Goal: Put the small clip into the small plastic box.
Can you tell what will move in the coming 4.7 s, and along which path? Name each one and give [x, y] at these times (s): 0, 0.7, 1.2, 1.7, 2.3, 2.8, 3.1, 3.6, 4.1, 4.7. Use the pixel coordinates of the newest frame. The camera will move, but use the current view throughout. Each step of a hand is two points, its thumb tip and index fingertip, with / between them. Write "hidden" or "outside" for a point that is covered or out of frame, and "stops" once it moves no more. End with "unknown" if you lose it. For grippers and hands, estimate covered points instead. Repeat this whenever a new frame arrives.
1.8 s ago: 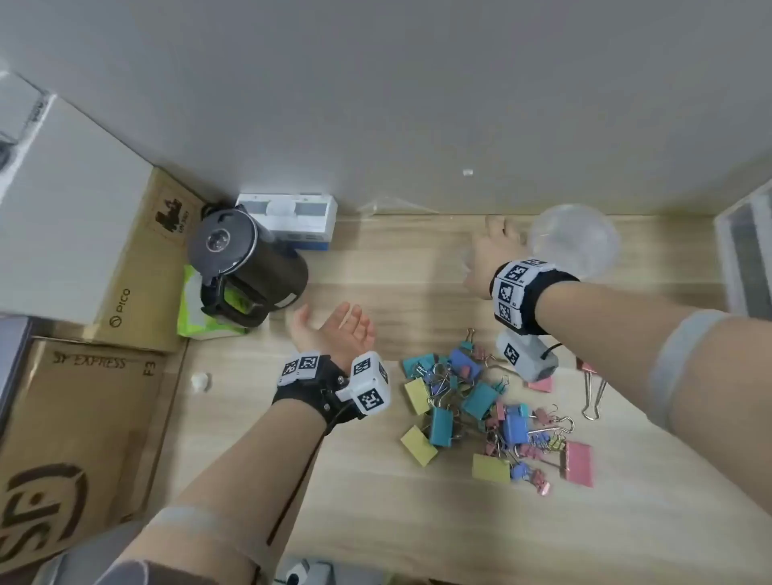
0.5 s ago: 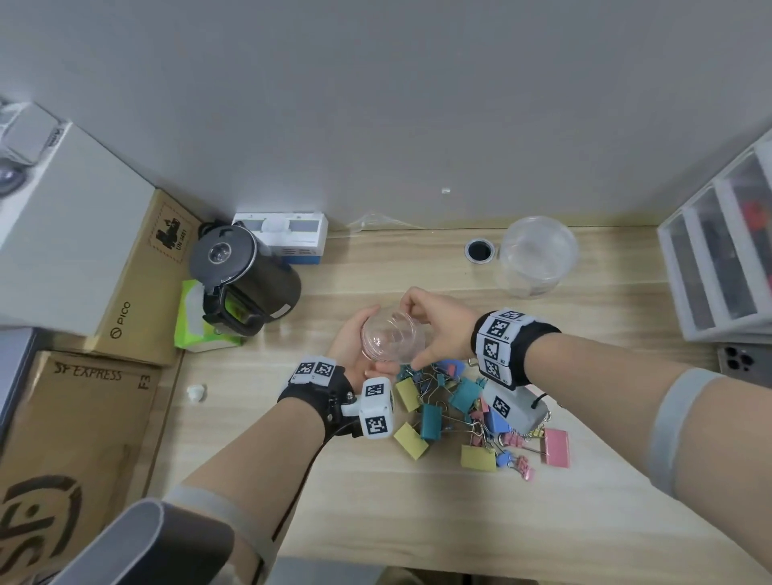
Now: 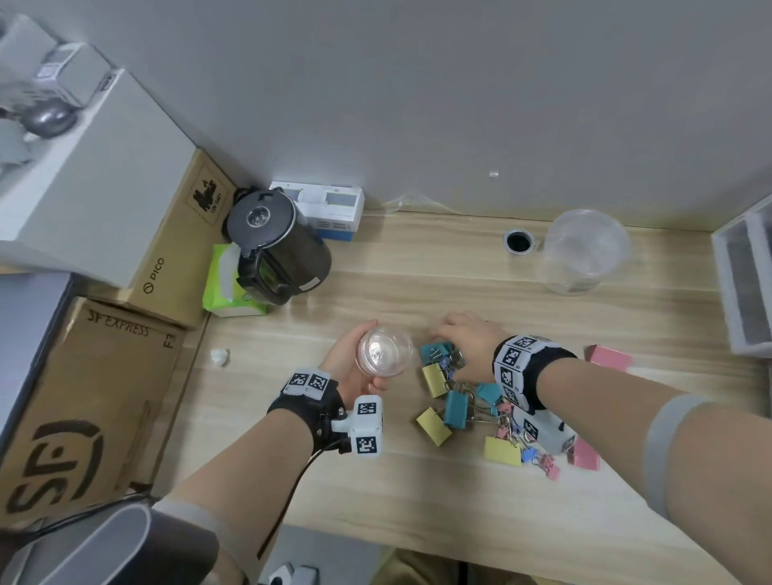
small clear round plastic box: [386, 351] [391, 363] [396, 364] [401, 356] [403, 366] [448, 397] [448, 399] [435, 388] [423, 383] [420, 387]
large blue binder clip: [478, 356] [478, 356] [478, 356] [478, 356] [478, 356] [482, 346] [484, 339] [494, 334] stops
left hand: [385, 324]/[403, 349] [387, 337]/[405, 364] [392, 337]/[407, 366] [398, 329]/[408, 354] [404, 342]/[420, 363] [458, 375]/[470, 406] [461, 378]/[470, 402] [441, 366]/[453, 394] [427, 361]/[444, 392] [423, 365]/[438, 393]
right hand: [453, 375]/[428, 335] [446, 372]/[434, 352] [449, 361]/[442, 361] [438, 338]/[438, 335] [453, 339]/[445, 329] [474, 392]/[465, 361] [498, 370]/[485, 362] [483, 376]/[485, 363] [506, 377]/[485, 361] [501, 370]/[490, 376]

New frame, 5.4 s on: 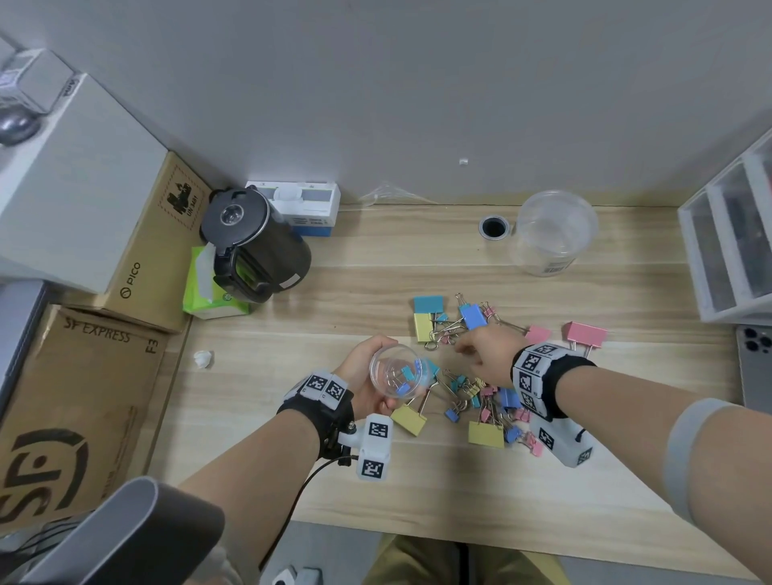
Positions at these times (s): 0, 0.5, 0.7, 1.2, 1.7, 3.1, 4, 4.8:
right hand: [480, 357]/[456, 350] [483, 345]/[470, 324] [492, 343]/[476, 324] [484, 330]/[486, 327] [459, 349]/[457, 338] [460, 392]/[430, 365] [463, 384]/[445, 370] [468, 365]/[460, 368]

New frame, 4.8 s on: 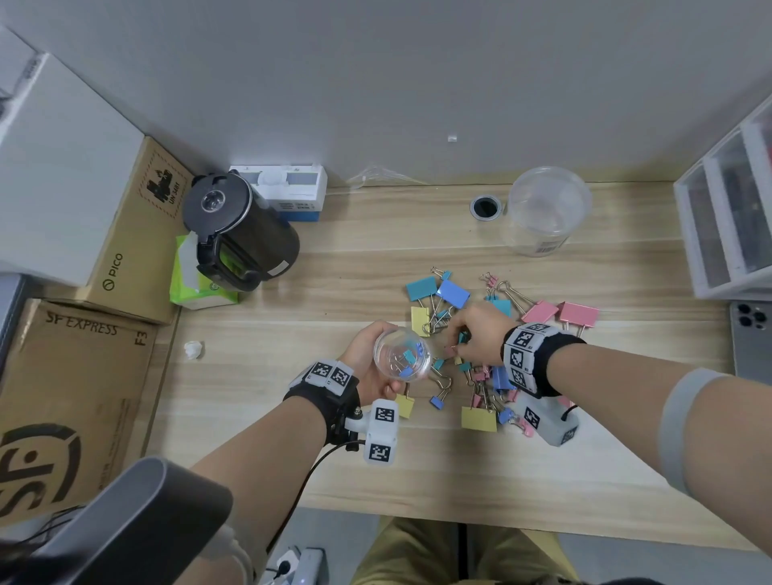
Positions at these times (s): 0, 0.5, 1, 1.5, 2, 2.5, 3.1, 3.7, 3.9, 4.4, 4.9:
small clear round plastic box: [403, 355] [399, 342] [400, 346] [399, 355] [397, 347] [393, 348] [378, 368] [382, 366] [383, 372] [388, 357] [415, 354]
left hand: [403, 335]/[419, 358] [395, 320]/[415, 344] [393, 325]/[417, 352] [397, 335]/[416, 363] [393, 328]/[414, 352] [389, 328]/[414, 355] [378, 350]/[401, 377] [379, 347]/[404, 375] [380, 352]/[404, 377] [385, 341]/[408, 366] [412, 334]/[434, 357]
right hand: [460, 349]/[451, 352] [407, 322]/[408, 316] [427, 308]/[424, 303] [460, 365]/[449, 350] [448, 323]/[442, 321] [415, 307]/[412, 307] [447, 352]/[440, 349] [440, 403]/[422, 402] [441, 403]/[427, 405] [427, 324]/[426, 304] [464, 332]/[462, 324]

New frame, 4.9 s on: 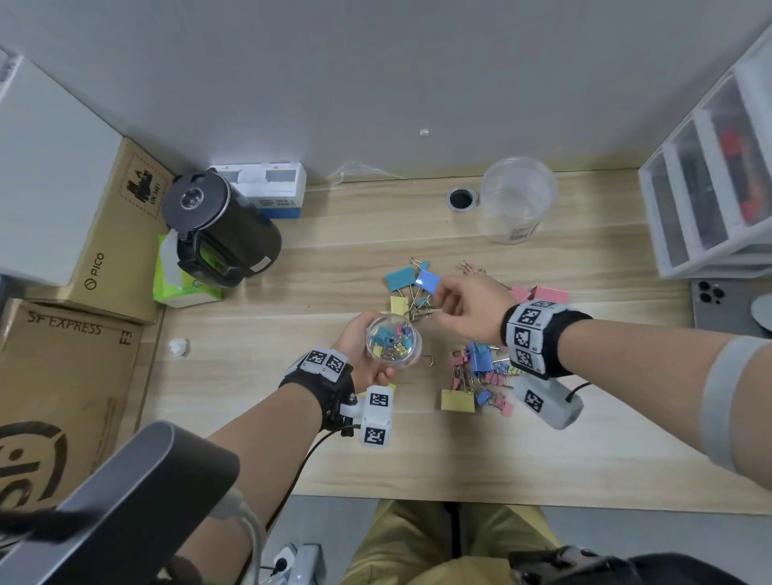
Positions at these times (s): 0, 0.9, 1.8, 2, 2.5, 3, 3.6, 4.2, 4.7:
small clear round plastic box: [393, 340] [390, 342] [380, 344] [381, 344] [374, 341] [363, 345] [355, 348] [359, 349] [364, 349]
large yellow binder clip: [457, 400] [437, 374] hidden hidden [404, 320] [394, 321] stops
left hand: [390, 321]/[411, 342] [387, 323]/[409, 346] [379, 326]/[401, 345] [378, 325]/[402, 346] [368, 322]/[391, 345] [359, 324]/[382, 347] [351, 330]/[373, 351] [357, 328]/[378, 350] [362, 330]/[384, 352]
right hand: [438, 316]/[436, 309] [452, 392]/[424, 360] [425, 306]/[435, 313] [428, 306]/[440, 312] [427, 341]/[423, 340] [430, 340]/[421, 333] [421, 334]/[401, 324] [437, 339]/[437, 333] [442, 346]/[431, 349]

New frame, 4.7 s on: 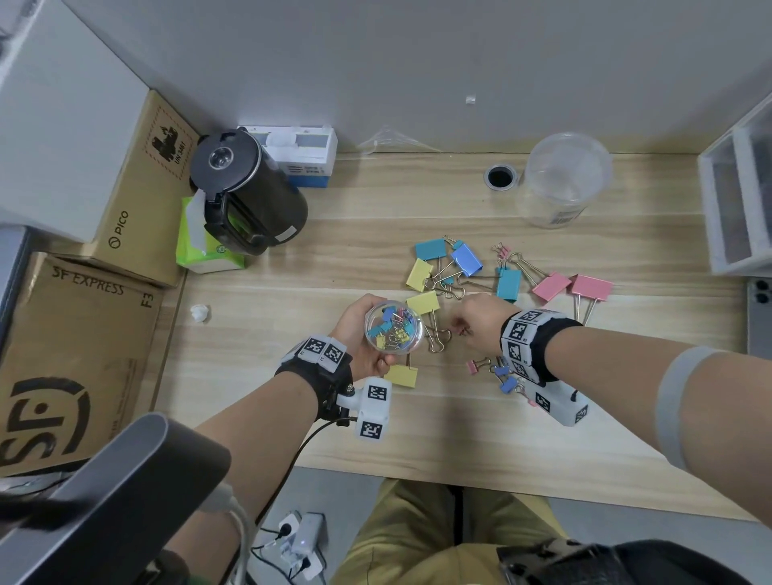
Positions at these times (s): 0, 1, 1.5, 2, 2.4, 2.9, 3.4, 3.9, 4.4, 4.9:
small clear round plastic box: [393, 328] [424, 330] [427, 337] [428, 336] [420, 338] [414, 338] [410, 337] [411, 337] [414, 337] [412, 329]
small blue binder clip: [508, 385] [508, 385] [508, 385] [508, 385] [486, 363] hidden hidden hidden hidden [543, 390]
small pink binder clip: [473, 367] [473, 367] [473, 367] [473, 367] [473, 367] [473, 367] [473, 367] [464, 379] [478, 380] [508, 381]
left hand: [393, 308]/[413, 332] [425, 308]/[445, 330] [426, 314]/[444, 341] [428, 315]/[447, 340] [420, 316]/[439, 341] [414, 314]/[430, 340] stops
right hand: [473, 330]/[460, 333] [523, 357]/[502, 359] [531, 393]/[505, 366] [549, 405]/[493, 352] [505, 382]/[474, 329] [485, 375]/[455, 347] [465, 384]/[441, 356] [462, 379]/[444, 356] [464, 356]/[454, 347] [459, 315]/[458, 307]

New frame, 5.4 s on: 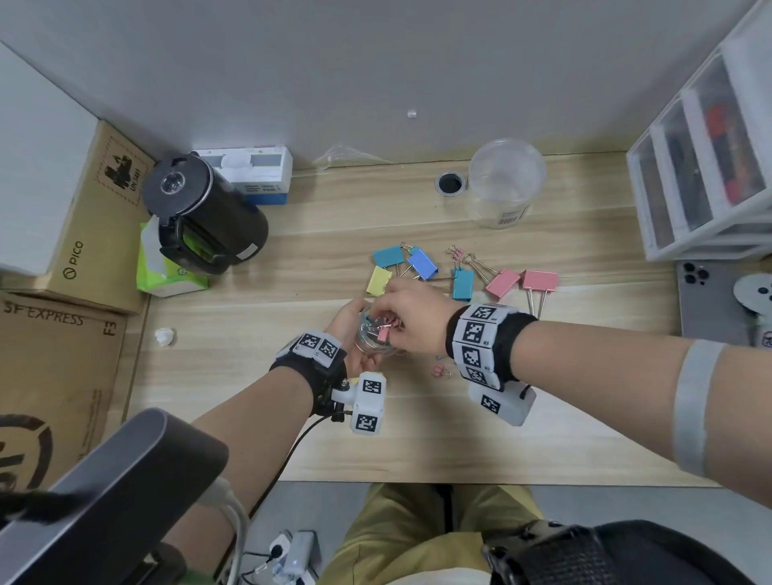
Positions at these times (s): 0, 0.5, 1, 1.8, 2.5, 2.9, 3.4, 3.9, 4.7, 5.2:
small clear round plastic box: [375, 333] [370, 333] [378, 336] [376, 348] [380, 346] [378, 339] [382, 334] [379, 333] [365, 333] [385, 321]
left hand: [377, 311]/[387, 332] [376, 309]/[384, 327] [373, 320]/[395, 343] [372, 331]/[395, 354] [377, 329]/[397, 351] [373, 321]/[395, 346] [377, 317]/[397, 340] [374, 315]/[395, 339] [361, 316]/[381, 339] [381, 303]/[399, 326]
right hand: [384, 331]/[372, 318] [385, 338]/[375, 337] [435, 296]/[422, 290] [439, 361]/[433, 357] [439, 367]/[432, 360] [446, 354]/[435, 350] [459, 352]/[465, 362] [463, 379]/[463, 365] [411, 354]/[412, 353] [388, 287]/[399, 288]

